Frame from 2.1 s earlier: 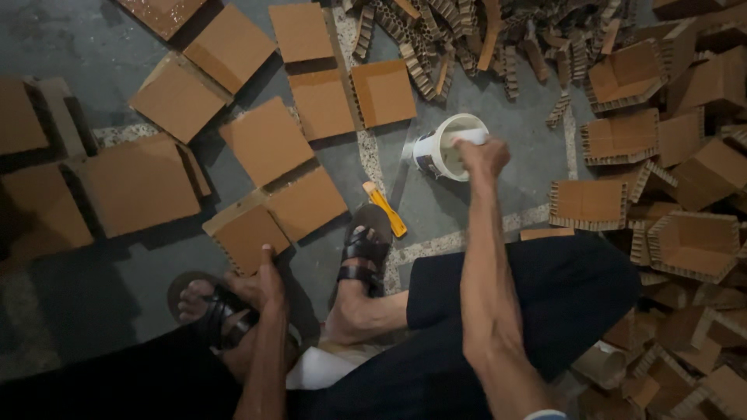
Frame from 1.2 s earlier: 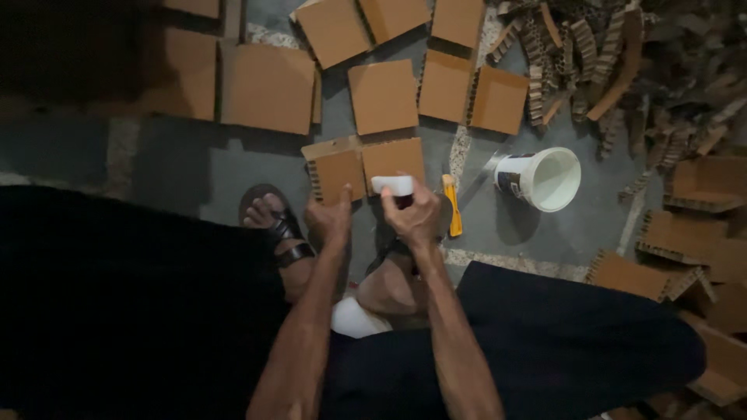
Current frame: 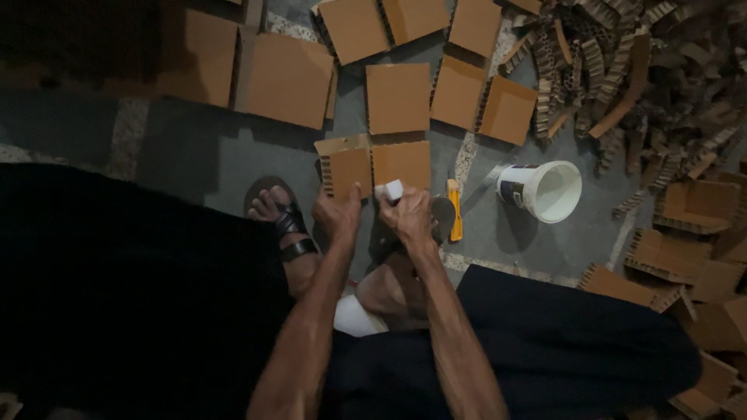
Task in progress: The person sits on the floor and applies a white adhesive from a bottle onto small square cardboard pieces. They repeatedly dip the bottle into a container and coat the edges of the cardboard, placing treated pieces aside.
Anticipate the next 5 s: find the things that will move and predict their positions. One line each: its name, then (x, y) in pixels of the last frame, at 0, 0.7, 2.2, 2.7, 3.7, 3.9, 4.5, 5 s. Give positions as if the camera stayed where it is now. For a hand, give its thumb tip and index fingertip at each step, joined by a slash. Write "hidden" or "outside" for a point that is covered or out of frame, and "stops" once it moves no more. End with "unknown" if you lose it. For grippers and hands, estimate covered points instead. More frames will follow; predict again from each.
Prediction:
white foam glue applicator: (390, 190) (388, 150) (463, 146) (582, 201) (511, 151) (407, 133) (374, 125) (409, 154)
three-panel honeycomb cardboard piece: (385, 149) (381, 163) (387, 172) (365, 159) (362, 156) stops
left hand: (355, 185)/(339, 185) (358, 198)/(342, 197) (355, 198)/(334, 196) (322, 179)/(308, 164) (315, 165)/(301, 146) (312, 156)/(300, 140) (319, 170)/(302, 151) (318, 169)/(302, 152)
right hand: (380, 194)/(391, 195) (380, 149)/(389, 142) (457, 145)/(460, 147) (578, 202)/(586, 202) (516, 155)/(515, 153) (407, 144)/(413, 126) (375, 130)/(375, 125) (415, 159)/(412, 151)

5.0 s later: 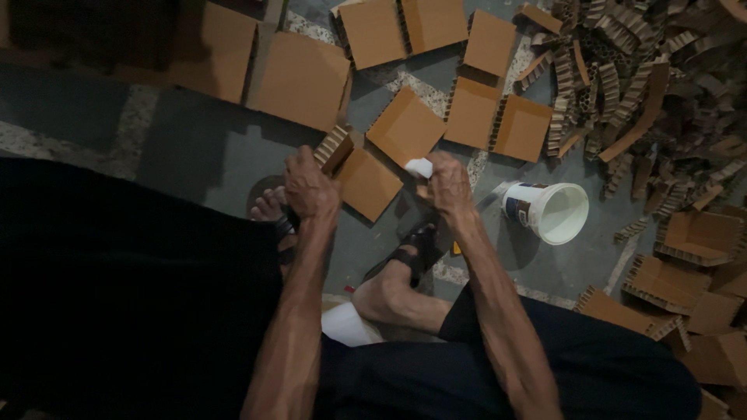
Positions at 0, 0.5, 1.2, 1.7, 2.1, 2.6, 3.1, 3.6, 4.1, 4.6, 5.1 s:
white foam glue applicator: (419, 168) (423, 170) (370, 128) (431, 181) (384, 139) (437, 180) (468, 189) (448, 188) (429, 186) (355, 141) (471, 201)
three-panel honeycomb cardboard piece: (365, 166) (364, 165) (360, 164) (362, 162) (363, 163) (377, 168) (314, 110) stops
three-panel honeycomb cardboard piece: (239, 52) (239, 52) (239, 52) (239, 52) (239, 52) (239, 52) (239, 52) (250, 38) (281, 3) (515, 54) (505, 87)
three-panel honeycomb cardboard piece: (347, 96) (347, 96) (347, 96) (347, 96) (347, 96) (347, 96) (347, 96) (352, 100) (376, 97) hidden hidden
left hand: (327, 176)/(311, 159) (328, 177)/(311, 157) (328, 175)/(310, 157) (326, 175)/(310, 160) (332, 180)/(311, 158) (329, 168)/(315, 162) (294, 117)/(266, 123) (299, 78)/(292, 82) (320, 32)/(290, 25) (505, 137)/(464, 79) (481, 153)/(459, 101)
right hand: (424, 173)/(421, 164) (423, 179)/(423, 166) (371, 139)/(372, 125) (431, 183)/(434, 176) (384, 150)/(383, 137) (433, 187)/(438, 178) (463, 190)/(461, 190) (444, 190)/(443, 190) (431, 191)/(431, 186) (366, 148)/(369, 140) (426, 184)/(422, 179)

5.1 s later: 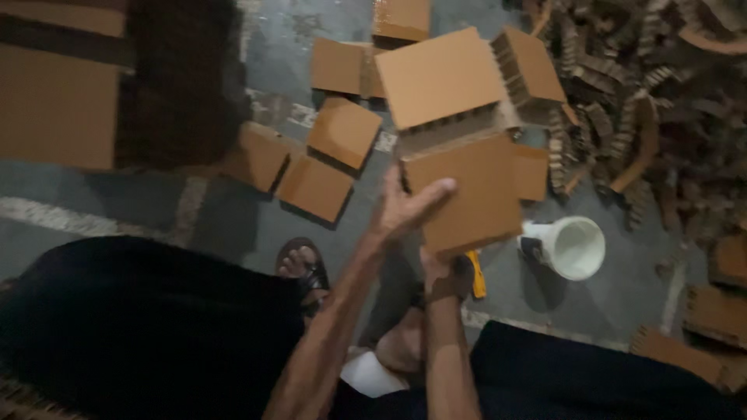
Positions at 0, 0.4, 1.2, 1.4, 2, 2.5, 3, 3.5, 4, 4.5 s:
white foam glue applicator: (481, 229) (582, 261) (611, 259) (635, 268) (587, 232) (600, 252) (590, 255) (502, 310) (514, 240) (518, 284)
three-panel honeycomb cardboard piece: (461, 123) (427, 177) (425, 315) (437, 313) (421, 302) (448, 295) (452, 258) (426, 234) stops
three-panel honeycomb cardboard piece: hidden hidden (503, 386) (503, 349) stops
left hand: (452, 179)/(430, 140) (402, 240)/(401, 227) (416, 358)/(414, 350) (429, 406)/outside (412, 289)/(384, 265) (436, 270)/(414, 261) (447, 249)/(428, 200) (414, 227)/(410, 197) (409, 232)/(406, 200) (409, 228)/(402, 195)
right hand: (438, 219)/(434, 216) (577, 263)/(574, 252) (604, 255)/(610, 249) (621, 264)/(634, 266) (576, 235)/(592, 236) (612, 247)/(603, 256) (599, 259)/(585, 252) (495, 313)/(501, 307) (509, 246)/(519, 237) (516, 283)/(511, 277)

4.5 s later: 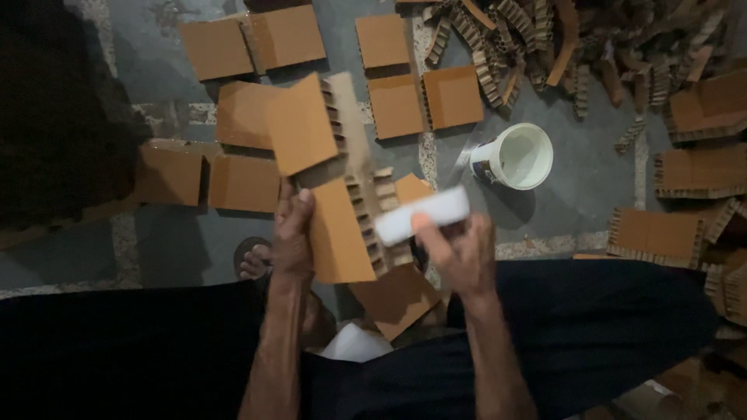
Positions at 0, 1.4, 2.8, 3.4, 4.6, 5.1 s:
white foam glue applicator: (423, 215) (554, 142) (418, 178) (435, 173) (540, 142) (535, 154)
three-panel honeycomb cardboard piece: (336, 189) (340, 192) (353, 201) (364, 205) (338, 186) (330, 178)
left hand: (305, 192)/(298, 161) (299, 179)/(312, 177) (320, 185)/(327, 167) (333, 189)/(340, 170) (284, 178)/(300, 169) (285, 173)/(308, 166)
right hand: (417, 214)/(417, 210) (553, 140)/(555, 144) (416, 178)/(423, 172) (435, 175)/(438, 169) (529, 146)/(548, 146) (541, 151)/(540, 164)

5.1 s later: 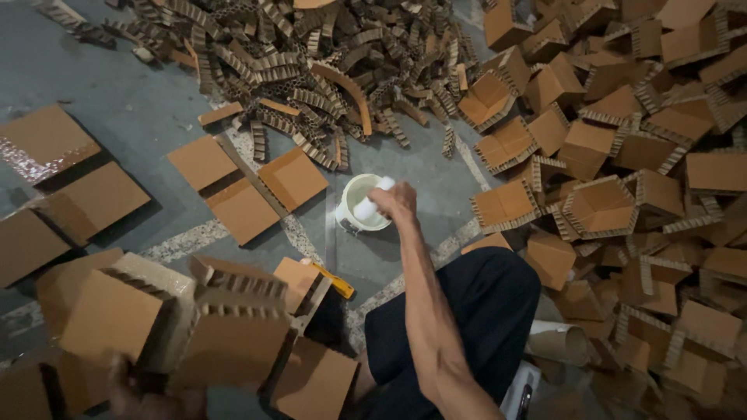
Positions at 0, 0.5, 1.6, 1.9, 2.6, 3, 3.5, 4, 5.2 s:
white foam glue applicator: (373, 198) (308, 218) (221, 342) (235, 282) (220, 277) (180, 250) (269, 277) (239, 280) (332, 251)
three-panel honeycomb cardboard piece: (187, 327) (148, 306) (133, 321) (150, 314) (192, 332) (189, 336) (193, 336) (190, 337) outside
left hand: (127, 353)/(157, 328) (136, 352)/(150, 315) (150, 359)/(160, 327) (159, 360)/(173, 326) (171, 357)/(170, 333) (169, 359)/(179, 347) (167, 370)/(169, 340) (164, 369)/(166, 337) outside
right hand: (375, 195)/(382, 203) (317, 220)/(316, 222) (214, 352)/(223, 333) (229, 292)/(233, 271) (212, 292)/(218, 266) (183, 271)/(186, 241) (269, 288)/(269, 267) (240, 297)/(239, 271) (328, 257)/(333, 252)

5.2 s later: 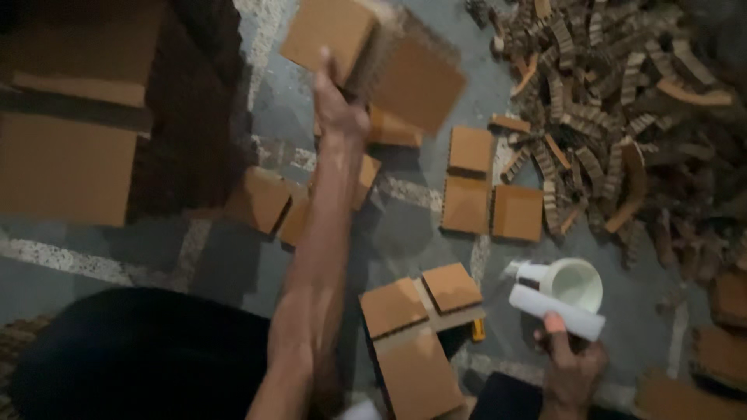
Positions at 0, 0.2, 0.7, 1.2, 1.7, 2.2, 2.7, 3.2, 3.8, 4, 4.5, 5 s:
white foam glue applicator: (557, 313) (540, 298) (522, 286) (637, 287) (591, 280) (608, 305) (537, 322) (529, 320) (563, 262) (544, 263) (504, 353) (548, 302)
three-panel honeycomb cardboard piece: (373, 56) (308, 18) (305, 47) (334, 20) (456, 173) (454, 241) (441, 242) (448, 243) (446, 252) stops
left hand: (322, 55)/(341, 47) (280, 46)/(289, 45) (285, 74)/(293, 81) (331, 58)/(345, 50) (407, 199)/(427, 172) (406, 259)/(427, 230) (404, 268)/(425, 241) (426, 266)/(437, 247) (426, 276)/(441, 262) (425, 276)/(438, 263) (417, 267)/(429, 250) (415, 269)/(435, 256)
right hand: (552, 315)/(552, 312) (534, 302)/(540, 297) (517, 288)/(522, 282) (629, 285)/(630, 291) (582, 281)/(591, 287) (615, 304)/(604, 305) (524, 325)/(552, 304) (511, 318)/(534, 300) (544, 262)/(566, 246) (528, 275)/(543, 260) (495, 367)/(503, 347) (533, 307)/(550, 285)

